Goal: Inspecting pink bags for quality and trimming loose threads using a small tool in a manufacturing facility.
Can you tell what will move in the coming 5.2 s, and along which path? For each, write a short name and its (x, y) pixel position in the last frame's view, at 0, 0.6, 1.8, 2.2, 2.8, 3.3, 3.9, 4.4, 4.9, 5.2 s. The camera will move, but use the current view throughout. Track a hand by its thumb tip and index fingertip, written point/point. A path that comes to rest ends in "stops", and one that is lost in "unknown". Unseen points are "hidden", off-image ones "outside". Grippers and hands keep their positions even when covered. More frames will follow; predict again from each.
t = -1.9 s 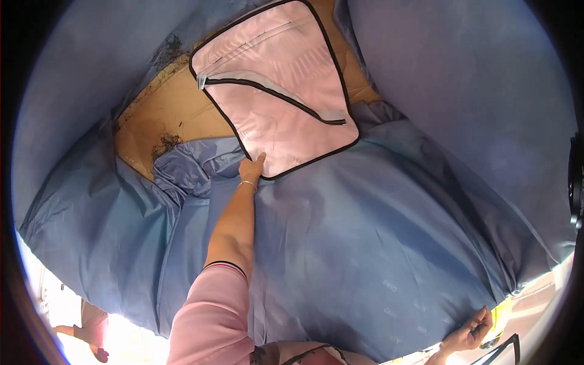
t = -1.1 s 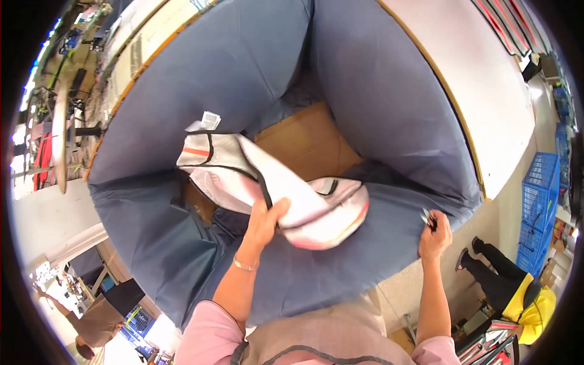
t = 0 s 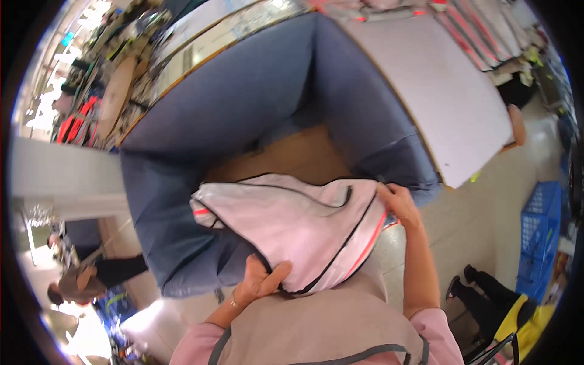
pink bag with black trim: (299, 230) (394, 164) (435, 143) (431, 144) (424, 150) (425, 157) (418, 148) (429, 146) (432, 149) (434, 149)
small black thread snips: hidden hidden (447, 179) (384, 159) (398, 169) (394, 177) (413, 163) (424, 185) (457, 178) (426, 186)
left hand: (289, 265)/(290, 246) (320, 285)/(340, 267) (373, 156)/(367, 150) (381, 174)/(374, 165) (373, 175)/(366, 156) (339, 192)/(337, 195) (375, 186)/(382, 187) (406, 183)/(409, 193) (417, 213)/(419, 200) (415, 196)/(410, 188)
right hand: (378, 188)/(380, 195) (529, 126)/(530, 110) (437, 171)/(435, 178) (371, 160)/(387, 169) (386, 171)/(393, 182) (383, 178)/(393, 189) (397, 165)/(405, 178) (415, 187)/(429, 179) (438, 181)/(440, 185) (424, 196)/(429, 174)

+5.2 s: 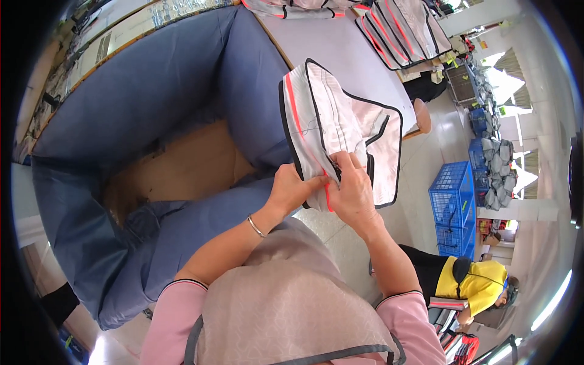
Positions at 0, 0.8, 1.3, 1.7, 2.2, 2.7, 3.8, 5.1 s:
pink bag with black trim: (342, 135) (359, 126) (367, 124) (352, 132) (354, 123) (348, 133) (334, 147) (320, 152)
small black thread snips: (336, 169) (362, 168) (382, 141) (406, 120) (381, 119) (338, 149) (285, 185) hidden
left hand: (325, 179)/(319, 172) (343, 159)/(337, 152) (342, 156)/(340, 150) (297, 173)/(293, 171) (273, 160)/(260, 150) (295, 156)/(296, 160) (179, 139)/(186, 149) (269, 169)/(266, 167)
right hand: (335, 178)/(338, 158) (354, 168)/(355, 157) (382, 142)/(377, 119) (408, 127)/(404, 92) (378, 127)/(376, 92) (332, 148)/(332, 118) (282, 189)/(273, 160) (381, 157)/(393, 154)

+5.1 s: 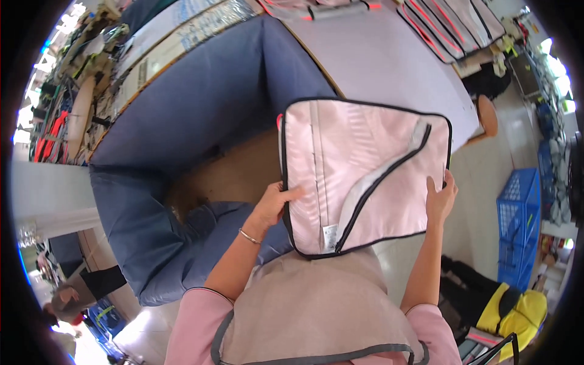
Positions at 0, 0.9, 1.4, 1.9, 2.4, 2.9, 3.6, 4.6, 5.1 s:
pink bag with black trim: (363, 172) (365, 161) (368, 160) (368, 157) stops
small black thread snips: hidden (359, 204) (351, 221) (389, 217) (361, 216) (359, 217) (366, 216) (374, 209) (368, 198)
left hand: (304, 190)/(305, 185) (310, 175)/(312, 174) (329, 216)/(327, 204) (344, 217)/(348, 207) (344, 216)/(348, 209) (344, 218)/(347, 208) (344, 217)/(349, 207) (341, 224)/(338, 207) (330, 179)/(331, 176)
right hand: (434, 177)/(449, 173) (349, 209)/(354, 194) (344, 227)/(352, 213) (382, 217)/(393, 199) (359, 221)/(369, 215) (359, 219)/(367, 216) (363, 219)/(372, 215) (371, 210)/(374, 208) (360, 192)/(362, 189)

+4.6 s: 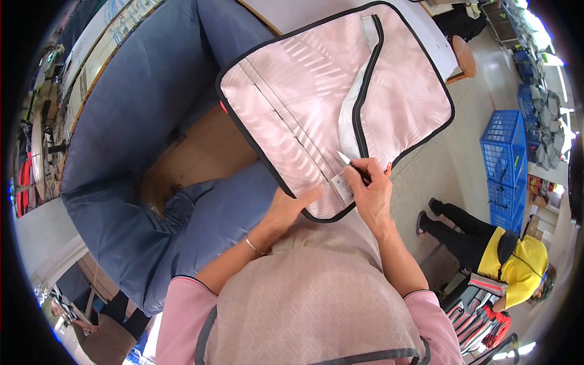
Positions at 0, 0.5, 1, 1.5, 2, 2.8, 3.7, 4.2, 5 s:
small black thread snips: (354, 167) (345, 155) (326, 155) (326, 156) (331, 157) (312, 140) (334, 141) (312, 139) (354, 110)
left hand: (319, 190)/(312, 170) (295, 141)/(296, 135) (300, 147)/(311, 144) (300, 147)/(311, 144) (301, 147)/(310, 143) (289, 142)/(311, 142) (294, 141)/(320, 141) (293, 143)/(318, 144) (292, 146)/(316, 146)
right hand: (351, 169)/(354, 166) (334, 150)/(336, 146) (327, 163)/(339, 154) (330, 163)/(340, 159) (331, 161)/(343, 154) (311, 149)/(323, 139) (325, 146)/(337, 139) (314, 145)/(326, 140) (343, 112)/(356, 107)

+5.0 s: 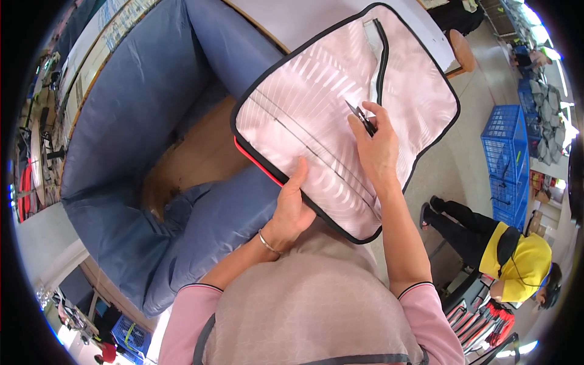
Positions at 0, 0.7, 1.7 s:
pink bag with black trim: (345, 119) (345, 117) (374, 128)
small black thread snips: (362, 119) (341, 144) (340, 147)
left hand: (299, 157)/(324, 156) (272, 132)/(270, 138) (305, 147)/(327, 143)
right hand: (352, 122)/(364, 115) (329, 145)/(336, 136) (336, 150)/(352, 146)

